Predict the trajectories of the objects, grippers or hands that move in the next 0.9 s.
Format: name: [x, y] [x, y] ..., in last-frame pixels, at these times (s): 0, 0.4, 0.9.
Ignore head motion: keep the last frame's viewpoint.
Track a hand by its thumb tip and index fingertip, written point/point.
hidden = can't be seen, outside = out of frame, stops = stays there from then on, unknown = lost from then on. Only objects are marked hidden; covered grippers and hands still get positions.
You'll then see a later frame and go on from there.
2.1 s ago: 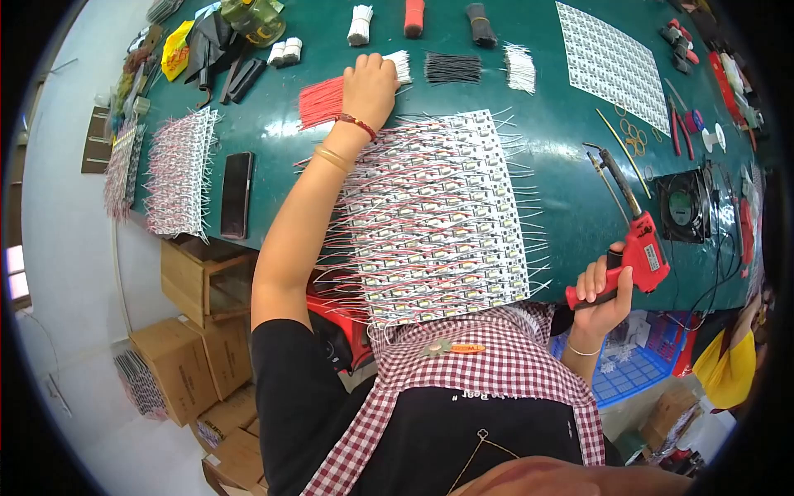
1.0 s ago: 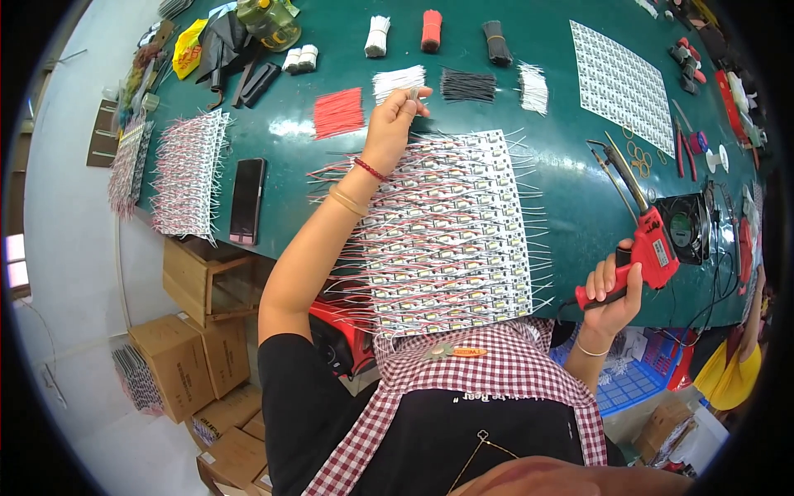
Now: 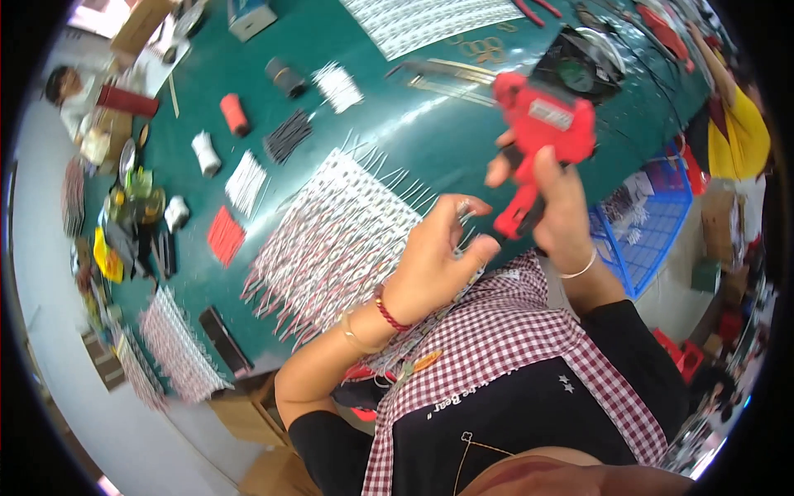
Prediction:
red soldering gun: [541, 120] [546, 178] [525, 157]
left hand: [491, 244]/[478, 213] [510, 271]/[506, 227] [500, 257]/[492, 217]
right hand: [538, 147]/[507, 135] [649, 222]/[614, 183] [751, 209]/[739, 192]

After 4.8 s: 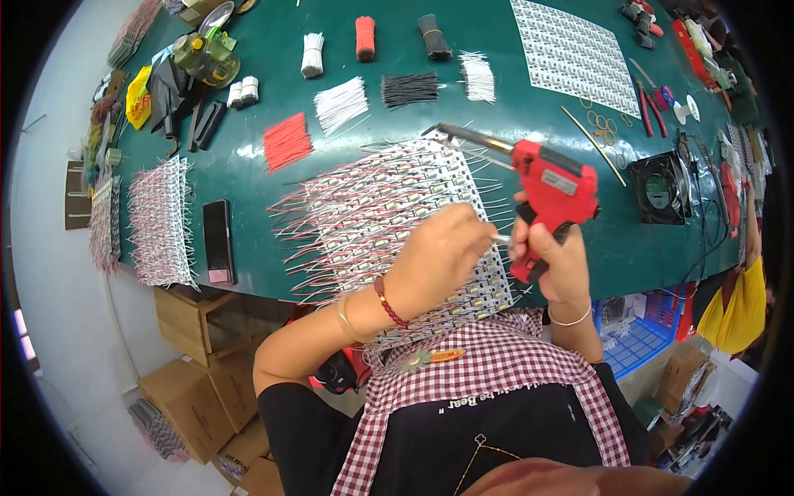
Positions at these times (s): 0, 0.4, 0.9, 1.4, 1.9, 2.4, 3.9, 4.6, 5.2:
red soldering gun: [553, 186] [552, 166] [530, 185] [528, 192] [550, 196] [539, 209] [543, 233] [542, 234] [565, 242]
small bunch of short white wires: [499, 237] [431, 145] [432, 142] [432, 143] hidden hidden hidden hidden hidden
left hand: [478, 235]/[484, 227] [410, 153]/[423, 145] [414, 159]/[429, 145] [414, 159]/[429, 145] [414, 158]/[427, 145] [421, 170]/[434, 156] [428, 187]/[441, 170] stops
right hand: [535, 226]/[524, 194] [536, 190]/[527, 177] [511, 211]/[516, 210] [509, 217]/[513, 213] [529, 221]/[526, 205] [515, 235]/[519, 235] [522, 256]/[521, 246] [519, 260]/[520, 249] [540, 263]/[538, 243]

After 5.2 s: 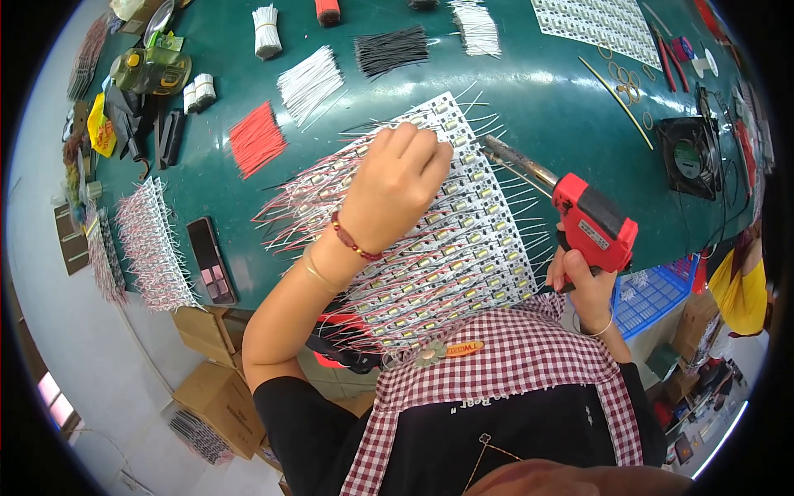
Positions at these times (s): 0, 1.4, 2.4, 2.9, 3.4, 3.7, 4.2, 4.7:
red soldering gun: [593, 223] [570, 236] [577, 252] [582, 252] [572, 255] [581, 253] [573, 254] [574, 253]
left hand: [430, 168]/[447, 147] [439, 182]/[451, 161] [446, 195]/[461, 175] [447, 197]/[460, 175] [448, 201]/[454, 188] [450, 203]/[454, 191] [444, 200]/[457, 180] [447, 200]/[458, 179]
right hand: [566, 251]/[562, 221] [547, 260]/[547, 268] [552, 278]/[551, 254] [552, 279]/[549, 259] [545, 282]/[544, 274] [553, 278]/[549, 261] stops

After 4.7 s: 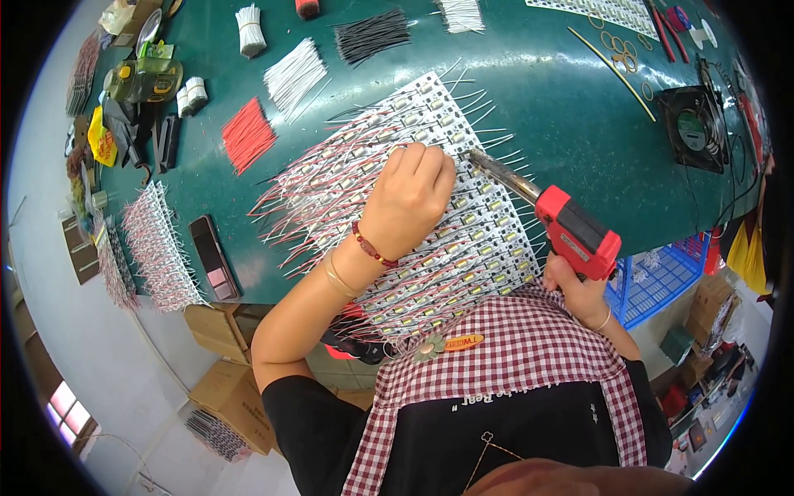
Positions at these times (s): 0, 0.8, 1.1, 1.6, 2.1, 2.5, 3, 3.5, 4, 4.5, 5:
red soldering gun: [577, 232] [571, 233] [578, 233] [592, 242] [579, 249] [581, 250] [577, 247] stops
left hand: [438, 182]/[448, 160] [434, 184]/[450, 161] [437, 185]/[451, 161] [435, 185]/[451, 165] [442, 194]/[459, 174] [443, 194]/[458, 177] [443, 195]/[457, 177] [446, 198]/[452, 178] [439, 196]/[452, 176] [444, 198]/[452, 179] [445, 199]/[453, 180]
right hand: [552, 259]/[549, 248] [542, 266]/[545, 255] [548, 263]/[546, 254] [559, 268]/[557, 255] [546, 279]/[545, 269] [551, 275]/[550, 270] [543, 281]/[542, 259] [546, 278]/[546, 263] [550, 275]/[549, 271] [547, 275]/[547, 267] [546, 276]/[545, 264]

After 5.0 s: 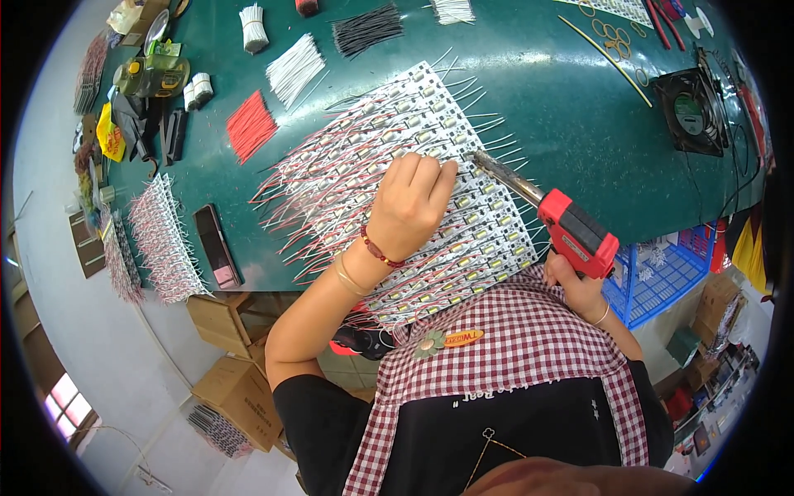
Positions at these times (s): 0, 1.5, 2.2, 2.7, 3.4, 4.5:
red soldering gun: [577, 232] [576, 247] [571, 250] [571, 249] [571, 244] [587, 256]
left hand: [440, 185]/[447, 166] [444, 191]/[459, 176] [445, 194]/[462, 178] [445, 197]/[462, 179] [443, 193]/[459, 177] [452, 207]/[468, 191]
right hand: [546, 266]/[545, 254] [546, 278]/[545, 269] [541, 278]/[544, 264] [538, 280]/[543, 264] [542, 275]/[542, 261] [558, 280]/[558, 246]

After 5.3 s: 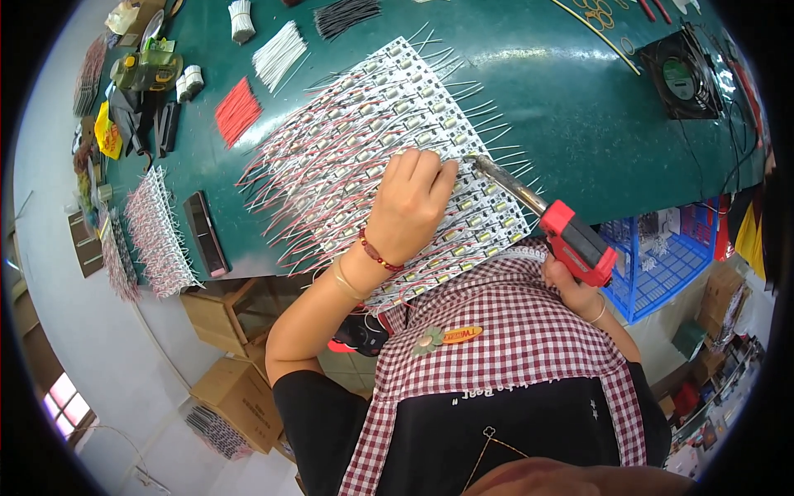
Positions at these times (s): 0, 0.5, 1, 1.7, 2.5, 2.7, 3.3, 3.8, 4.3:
red soldering gun: [576, 242] [584, 241] [578, 252] [586, 254] [576, 251] [581, 252] [578, 261] [571, 260] [571, 261]
left hand: [439, 182]/[453, 164] [434, 177]/[447, 165] [445, 194]/[460, 177] [445, 191]/[458, 175] [444, 190]/[456, 175] [440, 186]/[452, 174] [445, 202]/[463, 188] [451, 206]/[459, 190] unknown
right hand: [547, 265]/[547, 264] [554, 268]/[553, 238] [549, 278]/[547, 273] [556, 277]/[554, 282] [541, 277]/[542, 272] [543, 278]/[544, 275] [545, 287]/[544, 278] stops

